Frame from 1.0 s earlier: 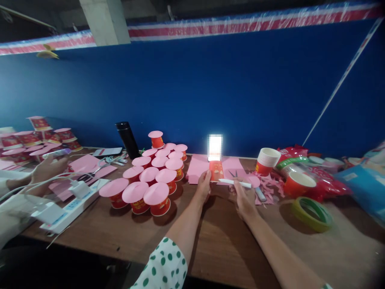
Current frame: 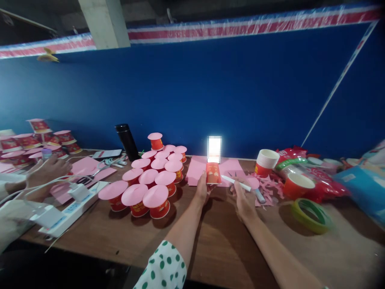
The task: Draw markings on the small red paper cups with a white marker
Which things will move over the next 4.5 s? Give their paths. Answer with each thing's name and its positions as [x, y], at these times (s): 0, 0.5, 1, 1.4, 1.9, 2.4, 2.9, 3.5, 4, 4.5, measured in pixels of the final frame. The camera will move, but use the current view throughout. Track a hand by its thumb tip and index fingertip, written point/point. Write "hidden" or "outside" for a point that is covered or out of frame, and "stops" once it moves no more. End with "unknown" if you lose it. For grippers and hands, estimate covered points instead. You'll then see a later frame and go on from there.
white marker: [236, 183] [236, 184] [233, 185] [237, 184] [234, 185] [233, 187] stops
right hand: [236, 181]/[232, 179] [233, 183]/[232, 179] [232, 184]/[229, 181] [235, 184]/[232, 177] [233, 184]/[229, 179] [232, 187]/[228, 183] [230, 187]/[226, 185] stops

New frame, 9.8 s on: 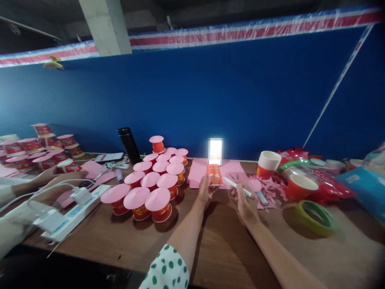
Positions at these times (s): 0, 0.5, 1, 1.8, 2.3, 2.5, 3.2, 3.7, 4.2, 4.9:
left hand: [206, 173]/[212, 174] [210, 174]/[212, 177] [210, 174]/[215, 177] [209, 175]/[218, 175] stops
right hand: [238, 184]/[233, 184] [233, 186]/[231, 177] [233, 187]/[233, 175] [230, 188]/[228, 178] [234, 188]/[232, 178] [236, 187]/[233, 180] stops

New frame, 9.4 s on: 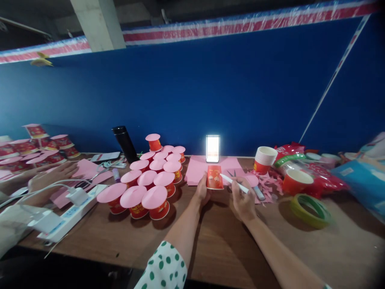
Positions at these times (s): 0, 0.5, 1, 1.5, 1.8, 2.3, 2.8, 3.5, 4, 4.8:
right hand: [234, 182]/[231, 180] [236, 182]/[232, 181] [232, 183]/[229, 180] [232, 182]/[229, 181] [233, 182]/[230, 181] [236, 181]/[232, 180] [233, 182]/[230, 179] [234, 182]/[230, 182] [233, 183]/[230, 182] [242, 178]/[236, 181]

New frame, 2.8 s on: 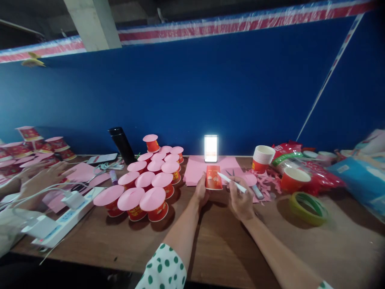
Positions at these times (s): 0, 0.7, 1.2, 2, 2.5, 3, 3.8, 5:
white marker: [232, 182] [233, 184] [232, 184] [240, 181] [232, 182] [231, 181] [235, 179] [234, 180]
right hand: [232, 181]/[229, 179] [232, 182]/[229, 182] [232, 182]/[229, 182] [240, 178]/[235, 181] [228, 182]/[226, 174] [227, 183]/[224, 175] [231, 180]/[229, 171] [233, 181]/[231, 175]

